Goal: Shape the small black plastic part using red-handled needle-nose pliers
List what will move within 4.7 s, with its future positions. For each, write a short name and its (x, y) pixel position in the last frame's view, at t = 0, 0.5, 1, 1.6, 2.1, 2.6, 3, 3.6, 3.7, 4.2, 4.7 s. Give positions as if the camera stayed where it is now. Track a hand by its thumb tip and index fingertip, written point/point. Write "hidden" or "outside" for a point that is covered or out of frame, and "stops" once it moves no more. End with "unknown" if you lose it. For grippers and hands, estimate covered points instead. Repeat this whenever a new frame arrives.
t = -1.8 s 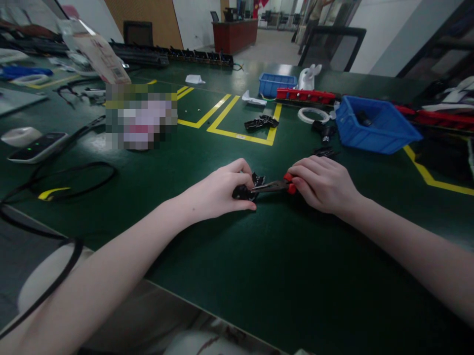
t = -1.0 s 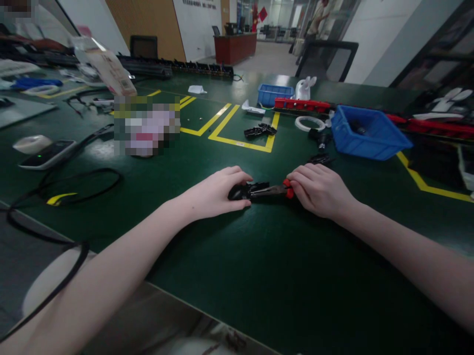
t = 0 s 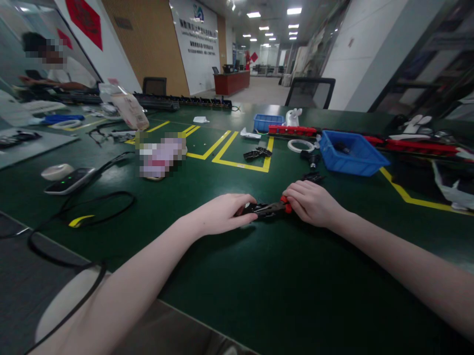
left hand: (256, 217)/(258, 209) (255, 212)/(257, 209) (258, 229)/(253, 213) (261, 236)/(240, 221) (260, 238)/(239, 222) (259, 238)/(239, 222) (259, 238)/(239, 222) (258, 233)/(241, 222) stops

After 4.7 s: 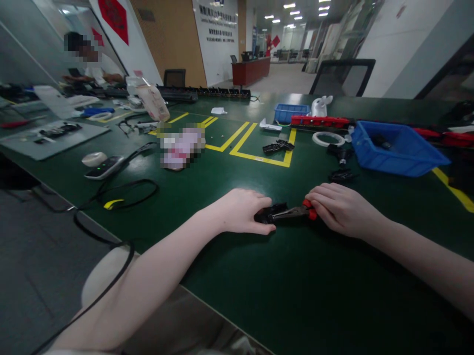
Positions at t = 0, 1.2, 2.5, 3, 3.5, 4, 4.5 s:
red-handled needle-nose pliers: (306, 210) (307, 208) (308, 208) (308, 209) (308, 211) (307, 212) (333, 202)
left hand: (275, 230)/(260, 217) (275, 227)/(263, 215) (272, 226)/(263, 215) (275, 227)/(265, 216) (274, 227)/(263, 216) (276, 219)/(262, 216) (275, 220)/(259, 218)
right hand: (312, 205)/(306, 206) (313, 205)/(307, 203) (307, 213)/(307, 202) (303, 218)/(306, 202) (302, 219)/(305, 204) (302, 220)/(306, 205) (333, 203)/(328, 197)

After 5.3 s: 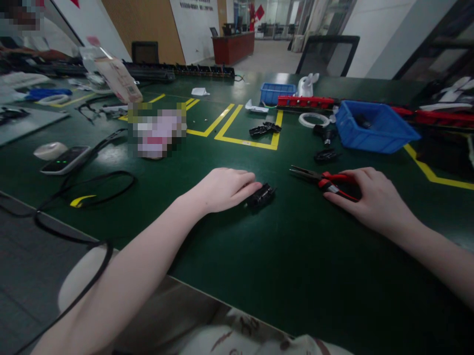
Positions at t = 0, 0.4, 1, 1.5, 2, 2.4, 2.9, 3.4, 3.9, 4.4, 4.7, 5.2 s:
small black plastic part: (259, 197) (259, 197) (261, 191) (261, 194) (263, 193) (263, 195) (262, 195) (263, 196) (264, 197) (266, 197) stops
red-handled needle-nose pliers: (324, 181) (321, 183) (314, 198) (312, 201) (307, 205) (306, 204) (306, 203) (308, 202) (309, 203) (310, 202) (312, 203) (308, 201)
left hand: (261, 186)/(247, 193) (260, 205)/(258, 201) (259, 202)/(258, 204) (262, 204)/(264, 196) (270, 215)/(270, 184) (265, 206)/(265, 192) (265, 208)/(264, 192) (265, 206)/(269, 191) (265, 205)/(271, 191) (267, 206)/(270, 193) (270, 208)/(270, 195) (271, 211)/(271, 194)
right hand: (325, 195)/(337, 178) (323, 195)/(336, 176) (319, 212)/(325, 184) (319, 214)/(322, 186) (315, 220)/(318, 191) (314, 218)/(316, 192) (314, 216)/(316, 194) (316, 217)/(320, 191) (317, 217)/(321, 194) (318, 215)/(322, 192) (320, 216)/(320, 194) (318, 214)/(317, 191)

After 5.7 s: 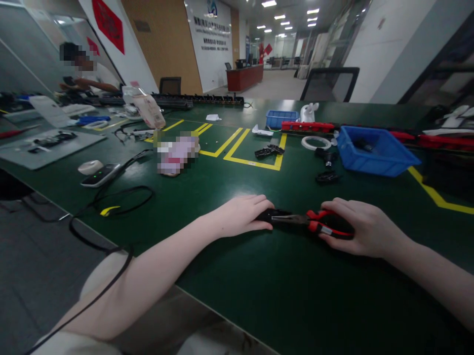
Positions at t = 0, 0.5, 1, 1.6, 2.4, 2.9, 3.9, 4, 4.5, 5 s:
left hand: (274, 228)/(273, 213) (269, 226)/(271, 212) (270, 227)/(271, 213) (269, 226)/(272, 214) (271, 228)/(272, 215) (268, 228)/(270, 215) (273, 231)/(269, 215) (272, 231)/(269, 214) (273, 230)/(268, 214) (279, 240)/(265, 221)
right hand: (322, 233)/(319, 211) (317, 234)/(315, 213) (320, 233)/(320, 208) (319, 225)/(307, 202) (346, 174)/(350, 167) (363, 166)/(375, 164) (311, 229)/(314, 208) (313, 228)/(317, 209) (314, 230)/(318, 209) (324, 227)/(321, 214)

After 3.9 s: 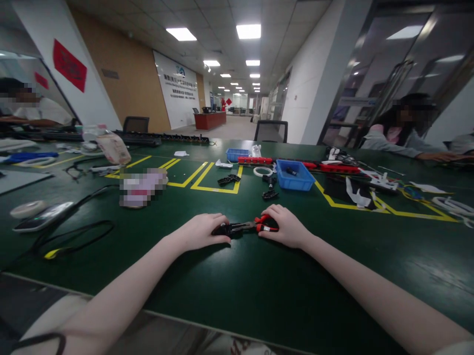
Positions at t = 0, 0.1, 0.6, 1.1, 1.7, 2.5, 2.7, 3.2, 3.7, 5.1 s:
left hand: (231, 240)/(229, 229) (231, 241)/(229, 229) (232, 241)/(228, 229) (237, 247)/(227, 235) (237, 249)/(225, 238) (237, 247)/(225, 237) (238, 247)/(225, 236) (237, 248)/(225, 238) (235, 248)/(223, 238) (236, 260)/(215, 241)
right hand: (260, 234)/(261, 219) (260, 233)/(263, 219) (260, 234)/(262, 218) (266, 230)/(264, 221) (267, 224)/(263, 223) (268, 224)/(263, 224) (267, 224)/(264, 225) (266, 227)/(264, 225) (259, 244)/(260, 228) (261, 241)/(259, 224)

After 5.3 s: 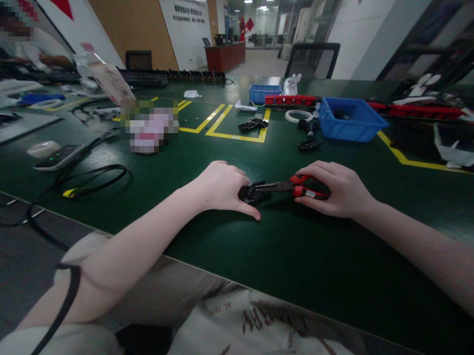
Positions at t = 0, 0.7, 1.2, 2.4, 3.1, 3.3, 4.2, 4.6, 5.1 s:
small black plastic part: (254, 193) (252, 195) (253, 196) (251, 196) (251, 191) (249, 190) (259, 200) (262, 210) (259, 218)
red-handled needle-nose pliers: (297, 186) (298, 189) (295, 192) (296, 192) (298, 189) (298, 188) (301, 193) (302, 192) (302, 199)
left hand: (261, 220)/(234, 195) (262, 216)/(269, 179) (263, 219)/(270, 182) (259, 220)/(268, 183) (254, 212)/(275, 178) (247, 203)/(272, 174) (259, 210)/(262, 196) (256, 219)/(274, 192) (257, 229)/(246, 213)
right hand: (296, 199)/(297, 179) (296, 202)/(296, 180) (295, 205)/(294, 183) (295, 204)/(295, 185) (297, 203)/(297, 183) (297, 202)/(297, 182) (300, 206)/(299, 185) (300, 206)/(298, 185) (302, 214)/(296, 191)

